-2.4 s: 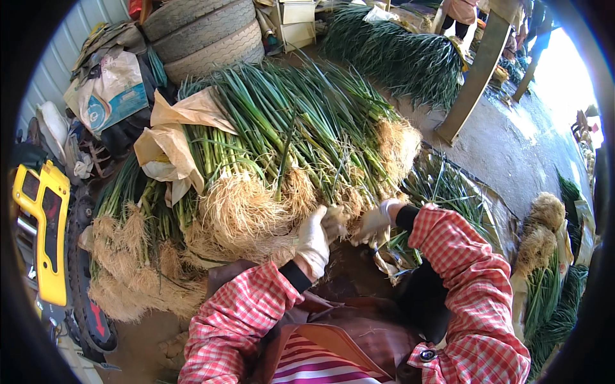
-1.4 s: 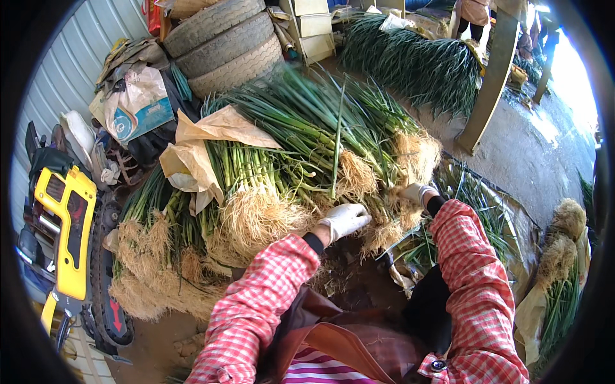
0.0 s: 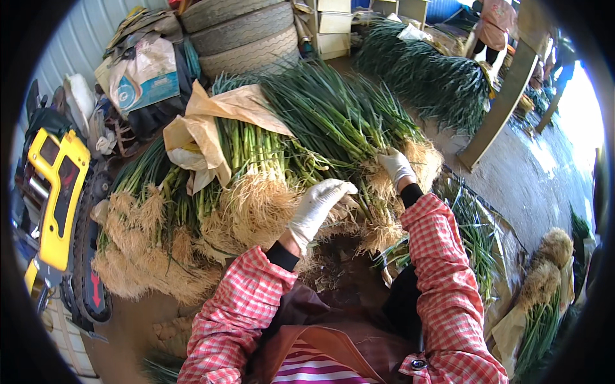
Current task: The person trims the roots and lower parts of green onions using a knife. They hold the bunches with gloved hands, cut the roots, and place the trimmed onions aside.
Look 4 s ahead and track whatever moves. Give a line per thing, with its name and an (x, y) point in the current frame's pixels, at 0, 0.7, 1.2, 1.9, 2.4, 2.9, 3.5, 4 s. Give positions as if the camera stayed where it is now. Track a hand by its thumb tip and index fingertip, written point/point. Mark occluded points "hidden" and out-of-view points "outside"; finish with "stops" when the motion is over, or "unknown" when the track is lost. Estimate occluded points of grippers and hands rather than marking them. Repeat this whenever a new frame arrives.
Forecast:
bunch of green onions with roots: (354, 142) (374, 132) (345, 170) (349, 168) (354, 172) (345, 177) (351, 175) (346, 176)
left hand: (343, 185)/(354, 190) (332, 173)/(348, 179) (340, 187)/(349, 190) (352, 190)/(353, 181) (351, 193)/(357, 197) (328, 184)/(345, 193) (352, 187)/(359, 187) (336, 189)/(346, 194)
right hand: (378, 152)/(382, 154) (399, 142)/(398, 143) (358, 188)/(357, 186) (370, 152)/(369, 167) (355, 164)/(365, 176) (337, 192)/(335, 205) (395, 173)/(384, 182) (358, 176)/(355, 184)

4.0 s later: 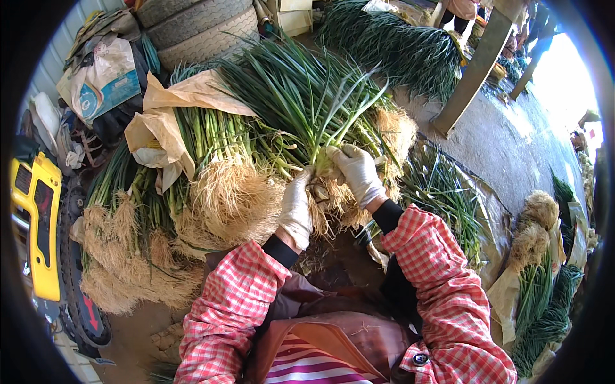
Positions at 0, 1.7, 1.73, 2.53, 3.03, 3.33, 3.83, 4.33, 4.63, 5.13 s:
bunch of green onions with roots: (317, 151) (320, 150) (320, 150) (274, 129) (272, 155) (297, 149) (309, 155) (314, 154) (308, 151) (294, 147)
left hand: (308, 166)/(320, 170) (318, 165)/(333, 176) (320, 165)/(337, 179) (277, 131)/(296, 134) (295, 157)/(304, 171) (306, 162)/(319, 161) (321, 172)/(330, 175) (321, 177)/(333, 178) (312, 166)/(325, 167) (307, 161)/(325, 163)
right hand: (330, 150)/(328, 159) (332, 158)/(324, 169) (326, 163)/(319, 174) (437, 146)/(428, 150) (321, 140)/(322, 149) (324, 148)/(316, 157) (317, 132)/(308, 141) (323, 130)/(315, 139) (323, 133)/(322, 141) (462, 112)/(453, 111)

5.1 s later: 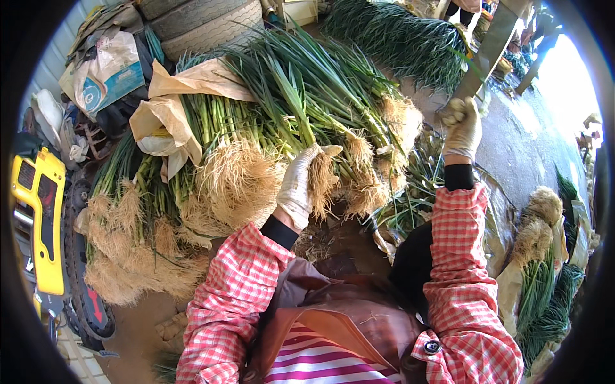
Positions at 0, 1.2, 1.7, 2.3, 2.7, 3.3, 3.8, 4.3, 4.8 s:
bunch of green onions with roots: (302, 132) (321, 149) (308, 141) (321, 129) (310, 138) (307, 135) (309, 136) (307, 142) (318, 138)
left hand: (315, 146)/(333, 148) (328, 166)/(338, 169) (319, 158)/(329, 159) (324, 169)/(342, 166) (315, 182)/(332, 181) (314, 184)/(324, 180) (309, 180)/(315, 168) (319, 166)/(325, 156) (328, 169)/(332, 158)
right hand: (469, 101)/(460, 100) (323, 131)/(324, 138) (412, 88)/(401, 96) (340, 152)/(322, 145) (309, 157)/(305, 162) (307, 157)/(316, 163) (320, 165)/(330, 165) (322, 179)/(327, 177) (343, 170)/(345, 173)

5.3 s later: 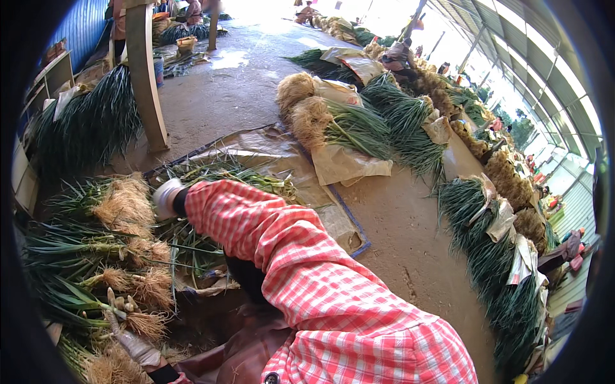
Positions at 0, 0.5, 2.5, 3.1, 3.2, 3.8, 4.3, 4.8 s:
bunch of green onions with roots: (88, 307) (96, 303) (105, 307) (88, 326) (95, 324) (103, 319) (107, 317) (110, 315)
left hand: (108, 308)/(111, 292) (127, 315)/(131, 306) (125, 308)/(135, 296) (108, 321)/(112, 310) (118, 316)/(122, 307) (116, 316)/(117, 305) (119, 317)/(122, 306) (128, 313)/(128, 304)
right hand: (161, 214)/(166, 206) (118, 317)/(123, 313) (143, 277)/(137, 272) (136, 252)/(137, 237) (135, 254)/(139, 242) (130, 302)/(123, 295) (111, 289)/(122, 290) (115, 305)/(124, 299)

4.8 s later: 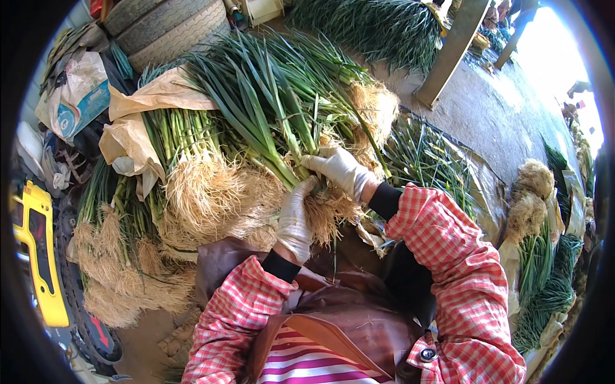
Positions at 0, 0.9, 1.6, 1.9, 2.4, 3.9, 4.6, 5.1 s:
bunch of green onions with roots: (286, 161) (273, 165) (275, 167) (270, 159) (267, 159) (274, 170) (253, 167) (265, 161)
left hand: (310, 180)/(317, 175) (303, 193)/(311, 187) (301, 189)/(310, 182) (282, 188)/(299, 179) (278, 186)/(302, 180) (308, 200)/(322, 194) (266, 188)/(281, 182) (273, 179)/(291, 182)
right hand: (304, 162)/(312, 166) (283, 139)/(302, 134) (324, 86)/(321, 99) (294, 134)/(289, 143) (282, 129)/(282, 140) (279, 136)/(290, 150) (288, 143)/(288, 157) (292, 153)/(286, 170)

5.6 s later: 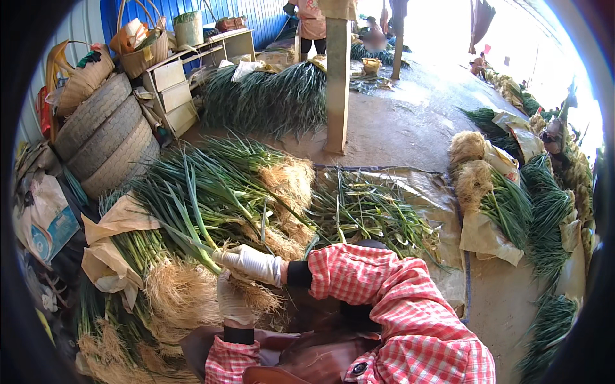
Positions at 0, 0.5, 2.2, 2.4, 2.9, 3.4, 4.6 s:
bunch of green onions with roots: (206, 253) (203, 250) (210, 256) (210, 258) (219, 250) (225, 254) (224, 255)
left hand: (225, 266)/(237, 259) (220, 255)/(225, 251) (233, 265)/(241, 258) (233, 265)/(242, 259) (237, 258)/(249, 250) (244, 260)/(251, 257) (244, 260)/(252, 253)
right hand: (216, 252)/(230, 271) (329, 206)/(338, 196) (241, 276)/(247, 268) (248, 281)/(252, 276) (274, 230)/(282, 224) (263, 269)/(256, 264) (246, 212)/(249, 229)

